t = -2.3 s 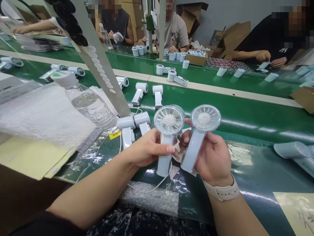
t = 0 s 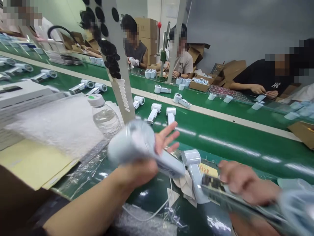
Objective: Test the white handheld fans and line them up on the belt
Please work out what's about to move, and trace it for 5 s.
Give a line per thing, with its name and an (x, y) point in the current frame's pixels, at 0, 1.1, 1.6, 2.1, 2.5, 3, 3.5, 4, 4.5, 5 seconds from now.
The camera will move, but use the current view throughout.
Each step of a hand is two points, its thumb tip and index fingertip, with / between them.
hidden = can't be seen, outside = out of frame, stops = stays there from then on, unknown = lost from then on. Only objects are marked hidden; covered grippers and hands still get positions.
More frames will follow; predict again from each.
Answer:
white handheld fan: (142, 149) (172, 160) (223, 151) (274, 180) (277, 190) stops
white handheld fan: hidden (181, 189) (241, 169) (301, 189) (296, 196) stops
white handheld fan: (152, 139) (152, 139) (158, 137) (161, 136) (164, 136) (153, 134) (148, 130) (149, 130) (152, 138) (143, 137)
white handheld fan: (171, 115) (171, 115) (171, 115) (171, 115) (171, 115) (165, 125) (157, 130) (160, 132) (163, 138) (157, 138)
white charging cable: (145, 220) (145, 220) (145, 220) (145, 220) (145, 220) (145, 220) (147, 217) (144, 230) (142, 235) (141, 230)
left hand: (168, 151)/(159, 152) (172, 142)/(183, 148) (175, 146)/(172, 134) unknown

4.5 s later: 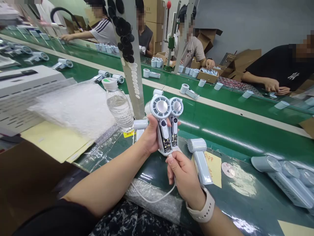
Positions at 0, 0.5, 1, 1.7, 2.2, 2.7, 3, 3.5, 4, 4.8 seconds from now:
white handheld fan: (162, 123) (154, 122) (159, 125) (163, 131) (178, 143) (179, 144) (180, 143) (177, 142) (169, 132) (166, 131)
white handheld fan: (176, 120) (171, 120) (174, 121) (183, 130) (198, 145) (198, 146) (198, 143) (196, 140) (187, 133) (188, 132)
left hand: (150, 113)/(169, 128) (142, 107)/(163, 127) (143, 117)/(168, 131) (147, 120)/(173, 139) (169, 140)/(183, 158) (172, 141)/(183, 157) (177, 144)/(189, 155) (167, 137)/(183, 150) (157, 118)/(174, 138) (156, 116)/(173, 136)
right hand: (166, 154)/(166, 166) (171, 152)/(167, 163) (174, 151)/(170, 164) (178, 161)/(182, 142) (190, 147)/(195, 144) (191, 148)/(196, 143) (190, 147)/(196, 149) (198, 144)/(199, 153) (189, 158)/(186, 162) (201, 152)/(203, 158)

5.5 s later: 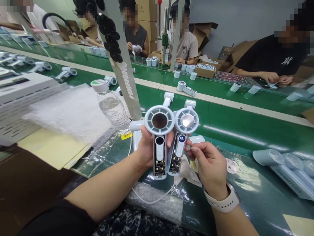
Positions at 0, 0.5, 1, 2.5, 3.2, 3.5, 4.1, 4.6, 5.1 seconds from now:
white handheld fan: (159, 139) (164, 136) (171, 122) (171, 127) (175, 129) (174, 131) (180, 134) (176, 137) (187, 138)
white handheld fan: (182, 138) (182, 131) (213, 138) (200, 139) (204, 139) (202, 138) (204, 141) (211, 147) (212, 143)
left hand: (140, 127)/(169, 149) (155, 127)/(178, 136) (170, 125)/(179, 126) (178, 136)/(178, 127) (182, 138)/(178, 131) (181, 137)/(175, 126) (181, 139)/(179, 130) (168, 126)/(181, 150) (185, 146)/(188, 131)
right hand: (190, 146)/(189, 150) (224, 134)/(241, 119) (209, 145)/(201, 136) (195, 144)/(191, 144) (200, 142)/(195, 142) (206, 138)/(197, 142) (212, 138)/(200, 136) (220, 143)/(207, 142) (219, 137)/(212, 130)

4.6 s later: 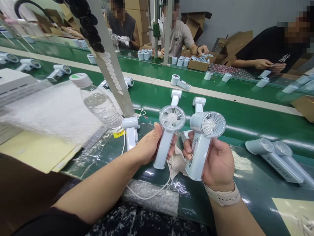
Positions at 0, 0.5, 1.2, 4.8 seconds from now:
white handheld fan: (168, 133) (179, 133) (180, 134) (173, 149)
white handheld fan: (199, 104) (199, 104) (199, 104) (205, 103)
left hand: (158, 121)/(174, 145) (176, 141)/(180, 126) (176, 139)/(174, 132) (169, 143)/(187, 153)
right hand: (212, 136)/(199, 136) (212, 130)/(204, 123) (204, 135)/(201, 130) (189, 109)/(194, 107)

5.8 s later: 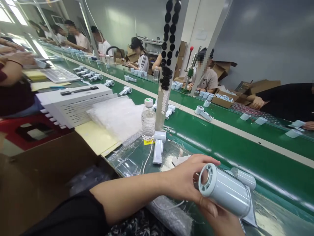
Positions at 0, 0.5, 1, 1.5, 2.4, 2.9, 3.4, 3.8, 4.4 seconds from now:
white handheld fan: (226, 193) (201, 171) (198, 172) (196, 173) (196, 172) (195, 172) (197, 172) stops
small round white sticker: hidden hidden hidden hidden hidden hidden (166, 114) (201, 156) (199, 157)
left hand: (229, 227)/(221, 179) (166, 115)/(169, 114) (167, 117)/(167, 112) (163, 112)/(167, 110) (164, 111)/(166, 111) (166, 111)/(166, 110) (169, 116)/(167, 118) (199, 159)/(198, 166) (154, 137)/(153, 140)
right hand: (191, 197)/(192, 180) (198, 170)/(191, 166) (196, 173)/(190, 169) (192, 171)/(188, 169) (192, 171)/(189, 166) (190, 171)/(188, 168) stops

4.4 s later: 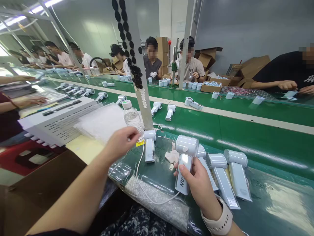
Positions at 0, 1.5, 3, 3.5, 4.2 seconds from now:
white handheld fan: (185, 163) (167, 164) (181, 157) (164, 174) (172, 176)
small round white sticker: (185, 149) hidden (177, 147) (156, 179) (163, 181)
clear bubble wrap bag: (123, 167) (132, 161) (137, 158) stops
left hand: (140, 139)/(138, 142) (154, 153)/(155, 142) (156, 174)/(161, 169) (160, 176)/(161, 174) (160, 166)/(160, 161)
right hand: (178, 164)/(179, 161) (170, 176)/(168, 167) (180, 161)/(178, 156) (169, 189)/(163, 174) (179, 186)/(171, 176)

